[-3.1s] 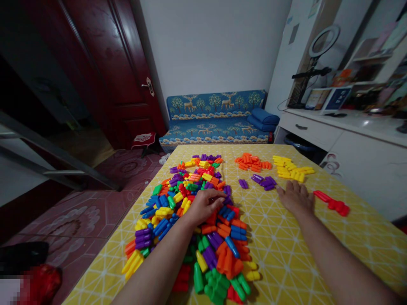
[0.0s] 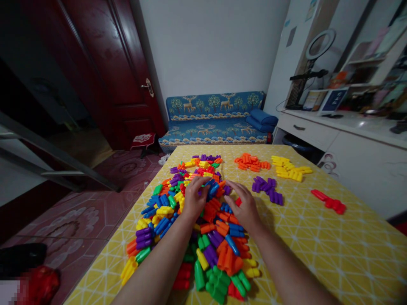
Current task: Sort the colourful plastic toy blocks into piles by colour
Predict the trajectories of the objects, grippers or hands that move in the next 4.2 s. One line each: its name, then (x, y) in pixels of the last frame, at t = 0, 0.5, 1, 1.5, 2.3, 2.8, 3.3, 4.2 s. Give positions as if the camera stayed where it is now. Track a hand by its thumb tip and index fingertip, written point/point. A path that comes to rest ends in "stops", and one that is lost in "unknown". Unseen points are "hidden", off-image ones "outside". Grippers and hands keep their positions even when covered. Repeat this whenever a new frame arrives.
blue plastic block: (212, 189) (239, 189) (231, 196) (234, 198) (229, 201) (307, 214) (387, 251) (387, 251)
left hand: (209, 185)/(212, 180) (211, 191)/(216, 181) (210, 196)/(217, 190) (210, 190)/(215, 185) (215, 192)/(216, 184) stops
right hand: (228, 195)/(225, 182) (238, 189)/(239, 184) (228, 197)/(228, 192) (232, 195)/(231, 190) (226, 200)/(224, 194) (305, 206)/(307, 204) (336, 205)/(344, 205) unknown

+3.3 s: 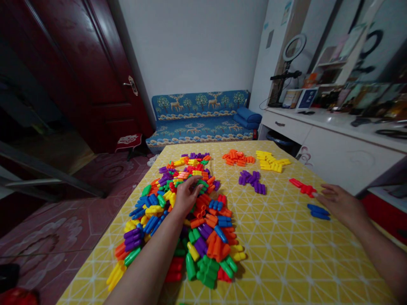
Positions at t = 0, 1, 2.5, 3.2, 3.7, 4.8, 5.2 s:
green plastic block: (203, 186) (202, 186) (227, 186) (247, 203) (266, 214) stops
left hand: (202, 185)/(202, 179) (202, 186)/(204, 180) (207, 189)/(209, 188) (204, 187)/(206, 186) (204, 187)/(207, 187) (198, 178)/(209, 172) (197, 174)/(206, 173)

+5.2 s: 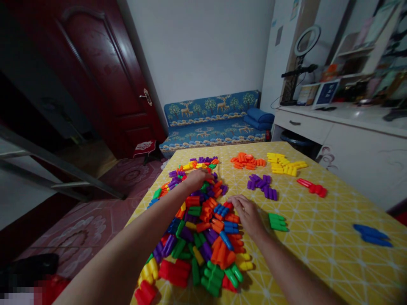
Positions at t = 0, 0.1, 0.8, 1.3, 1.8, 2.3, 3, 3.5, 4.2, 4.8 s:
orange plastic block: hidden hidden (235, 199) (231, 203) (232, 202) (254, 169) hidden hidden hidden hidden
yellow plastic block: hidden hidden (209, 187) (215, 188) (216, 190) (222, 191) (227, 184) (231, 189) (287, 166) (287, 166)
purple plastic block: hidden hidden hidden hidden hidden hidden hidden (223, 186) (223, 186) (226, 196)
left hand: (204, 178)/(214, 177) (207, 177)/(214, 174) (215, 188)/(217, 190) (215, 188)/(214, 183) (217, 191)/(222, 188) (216, 190)/(222, 189) (212, 191)/(217, 181) (215, 192)/(221, 187) (216, 191)/(221, 187) (217, 196)/(221, 182)
right hand: (234, 197)/(228, 202) (233, 198)/(228, 199) (234, 198)/(235, 196) (231, 201)/(232, 199) (234, 200)/(235, 198) (255, 168)/(256, 167) (227, 188)/(225, 184) (236, 193)/(232, 189) (246, 183)/(244, 176) (228, 198)/(224, 187)

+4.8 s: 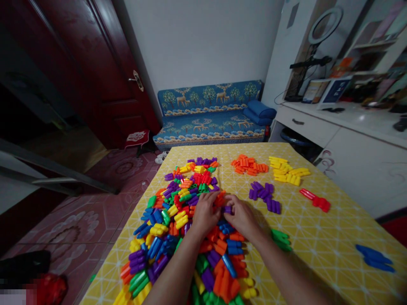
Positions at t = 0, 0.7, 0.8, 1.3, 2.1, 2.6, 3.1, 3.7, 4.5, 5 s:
purple plastic block: (227, 209) (262, 190) (262, 191) hidden hidden hidden hidden hidden hidden hidden
red plastic block: hidden hidden hidden (204, 178) (208, 178) (208, 177) (217, 206) (215, 211) (301, 196) (318, 204)
left hand: (218, 208)/(222, 193) (220, 207)/(224, 200) (220, 208)/(225, 200) (219, 204)/(224, 199) (203, 184)/(211, 177) (205, 183)/(210, 175) (200, 212)/(215, 196) (211, 218)/(217, 208) (204, 215)/(216, 207) (206, 214)/(216, 206)
right hand: (229, 210)/(225, 197) (256, 200)/(256, 188) (256, 201)/(253, 190) (230, 206)/(225, 196) (231, 206)/(226, 201) (231, 206)/(226, 202) (229, 210)/(226, 194) (223, 214)/(215, 203) (296, 196)/(304, 193) (310, 202)/(314, 195)

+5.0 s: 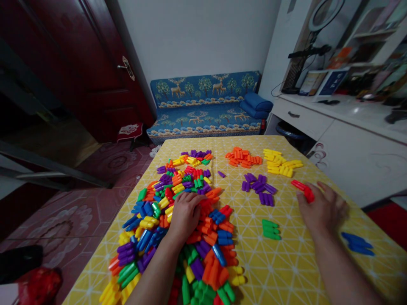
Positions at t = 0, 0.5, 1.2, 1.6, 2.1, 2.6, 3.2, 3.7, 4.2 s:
red plastic block: (308, 194) (305, 182) stops
red plastic block: hidden hidden (215, 219) (302, 191) (296, 194) (298, 191) stops
red plastic block: (226, 211) (226, 211) (226, 211) (226, 211) (226, 211) (225, 213) (230, 214) (220, 204) (221, 206)
blue plastic block: (217, 217) (217, 217) (217, 217) (217, 217) (217, 217) (217, 217) (215, 213) (208, 204) (205, 205)
left hand: (197, 206)/(208, 197) (198, 202)/(203, 194) (212, 218)/(217, 211) (209, 212)/(216, 211) (209, 212)/(214, 212) (216, 230)/(219, 209) (213, 216)/(209, 210) (214, 217)/(213, 195) (202, 207)/(209, 201)
right hand: (300, 193)/(305, 185) (294, 186)/(293, 179) (218, 220)/(216, 210) (295, 191)/(297, 185) (290, 194)/(289, 190) (228, 224)/(219, 204) (228, 219)/(227, 204) (220, 211)/(216, 193) (219, 210)/(218, 197)

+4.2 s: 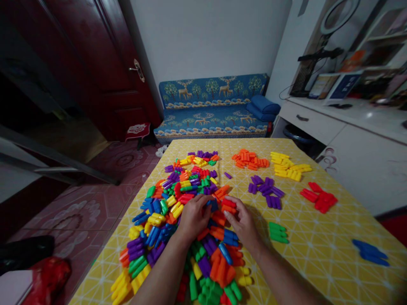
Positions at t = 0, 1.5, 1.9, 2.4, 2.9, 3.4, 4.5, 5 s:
red plastic block: (229, 206) hidden (315, 206) stops
blue plastic block: (213, 205) (213, 205) (205, 196) stops
orange plastic block: (222, 192) (222, 192) (222, 192) (221, 198) (213, 201) (215, 195) (263, 155) (263, 158)
left hand: (210, 207)/(216, 201) (208, 207)/(215, 199) (202, 197)/(206, 191) (215, 206)/(216, 192) (209, 200)/(209, 193) (205, 200)/(208, 185) (206, 200)/(208, 187) (206, 200)/(209, 188)

